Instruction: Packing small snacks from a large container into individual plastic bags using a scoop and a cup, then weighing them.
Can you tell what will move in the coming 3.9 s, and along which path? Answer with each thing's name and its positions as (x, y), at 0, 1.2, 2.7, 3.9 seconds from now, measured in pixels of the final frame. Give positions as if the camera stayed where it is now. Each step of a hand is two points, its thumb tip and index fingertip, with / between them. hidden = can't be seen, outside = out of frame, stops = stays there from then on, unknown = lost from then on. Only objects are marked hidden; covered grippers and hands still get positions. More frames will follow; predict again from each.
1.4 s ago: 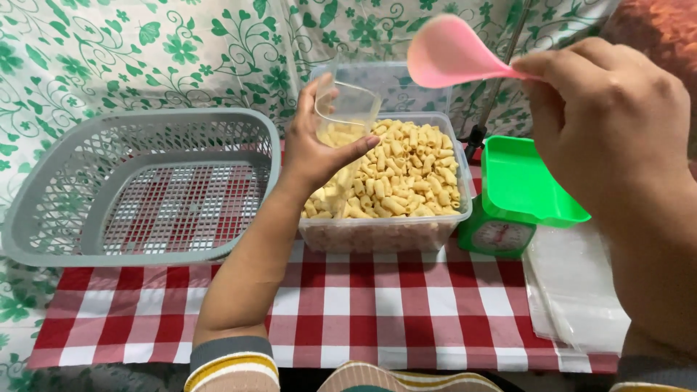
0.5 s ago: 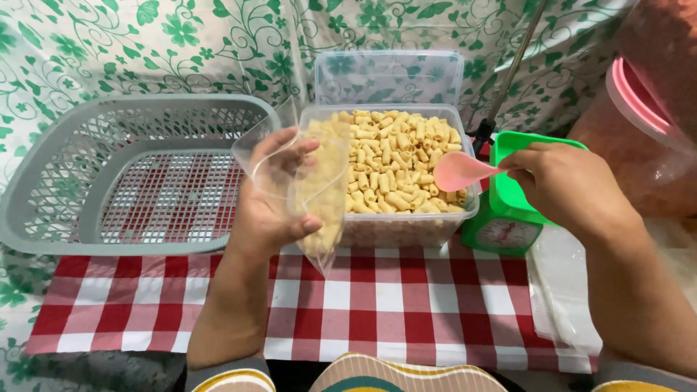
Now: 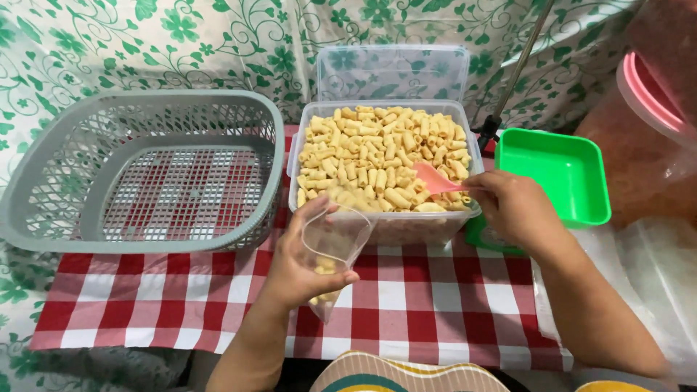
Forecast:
pink plastic scoop: (438, 181) (435, 150) (424, 181) (412, 176)
clear plastic snack bag: (330, 253) (353, 247) (352, 248) (353, 231)
left hand: (358, 281)/(325, 198) (382, 257)/(341, 196) (381, 255)/(342, 192) (378, 251)/(341, 193)
right hand: (475, 192)/(467, 186) (504, 160)/(490, 149) (459, 189)/(452, 184) (440, 197)/(434, 184)

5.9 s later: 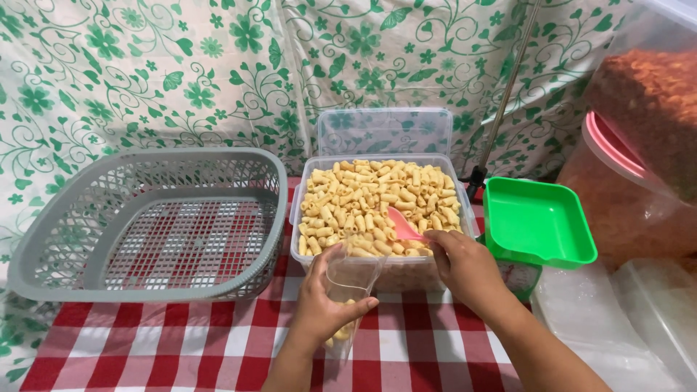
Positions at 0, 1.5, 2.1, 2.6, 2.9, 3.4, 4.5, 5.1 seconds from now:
pink plastic scoop: (405, 228) (394, 227) (388, 242) (382, 239) (428, 213) (410, 225) (412, 228) (417, 229)
right hand: (434, 247)/(427, 234) (441, 242)/(430, 233) (452, 270)/(432, 259) (448, 275)/(424, 253) (480, 241)/(466, 229) (444, 247)/(434, 239) (441, 251)/(436, 243) (442, 253)/(435, 244)

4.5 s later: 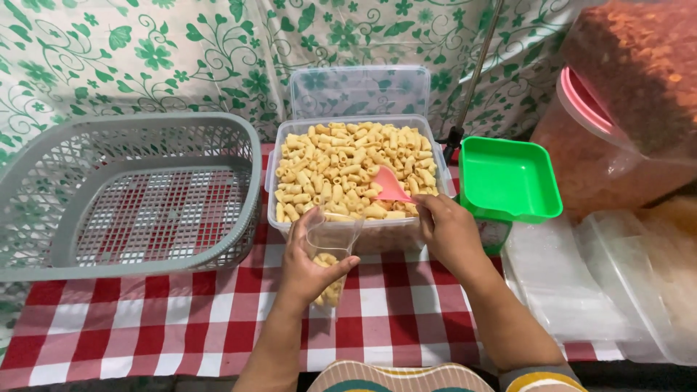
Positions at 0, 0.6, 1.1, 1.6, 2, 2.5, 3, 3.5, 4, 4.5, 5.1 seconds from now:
pink plastic scoop: (391, 187) (396, 188) (387, 185) (393, 187) (392, 187) (393, 188) (392, 187) (392, 179) (397, 171) (383, 190) (366, 212)
right hand: (419, 208)/(414, 201) (420, 210)/(414, 202) (418, 209)/(412, 199) (421, 209)/(416, 197) (420, 209)/(416, 197) (421, 209)/(416, 197) (423, 207)/(414, 197) (432, 201)/(422, 190) (448, 190)/(435, 176) (441, 194)/(428, 185) (429, 229)/(410, 220)

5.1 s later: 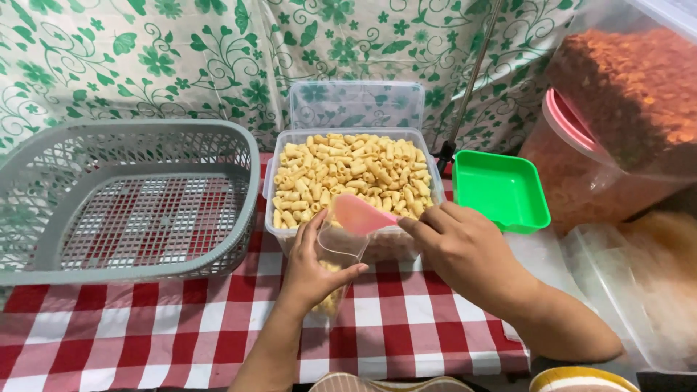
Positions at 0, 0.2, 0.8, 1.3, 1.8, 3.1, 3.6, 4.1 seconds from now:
pink plastic scoop: (364, 217) (381, 196) (389, 195) stops
right hand: (424, 234)/(406, 225) (442, 215)/(429, 211) (419, 210)/(418, 211) (410, 213)/(404, 205) (417, 219)/(410, 205) stops

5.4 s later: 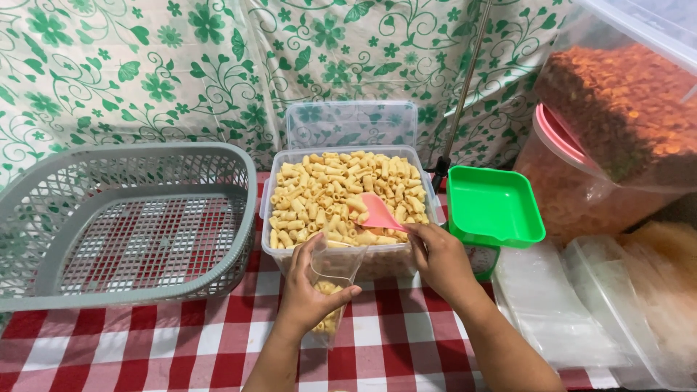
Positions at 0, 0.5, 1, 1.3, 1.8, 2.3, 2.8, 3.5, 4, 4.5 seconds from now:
pink plastic scoop: (380, 215) (379, 216) (382, 208) (386, 200) (382, 207) (352, 241) (414, 212) (385, 223) (382, 221) (379, 222)
right hand: (412, 239)/(406, 225) (411, 240)/(406, 226) (416, 233)/(409, 220) (423, 222)/(416, 210) (433, 210)/(422, 202) (406, 264)/(392, 253) (451, 223)/(448, 225) (417, 237)/(412, 233) (409, 240)/(404, 234) (407, 238)/(402, 233)

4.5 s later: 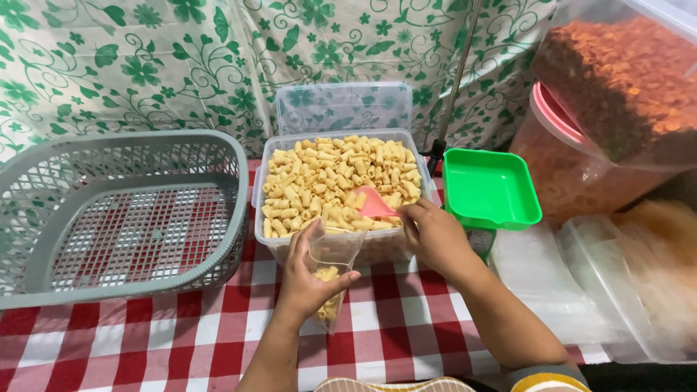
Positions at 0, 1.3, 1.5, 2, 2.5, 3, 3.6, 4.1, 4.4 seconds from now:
pink plastic scoop: (376, 205) (375, 207) (375, 206) (371, 206) (367, 204) (368, 204) (365, 193) (375, 183) (370, 211)
right hand: (404, 220)/(399, 216) (408, 225)/(402, 216) (407, 224)/(403, 216) (398, 221)/(392, 216) (398, 222)/(393, 215) (399, 221)/(393, 215) (401, 212)/(396, 204) (433, 193)/(422, 182) (419, 198)/(415, 196)

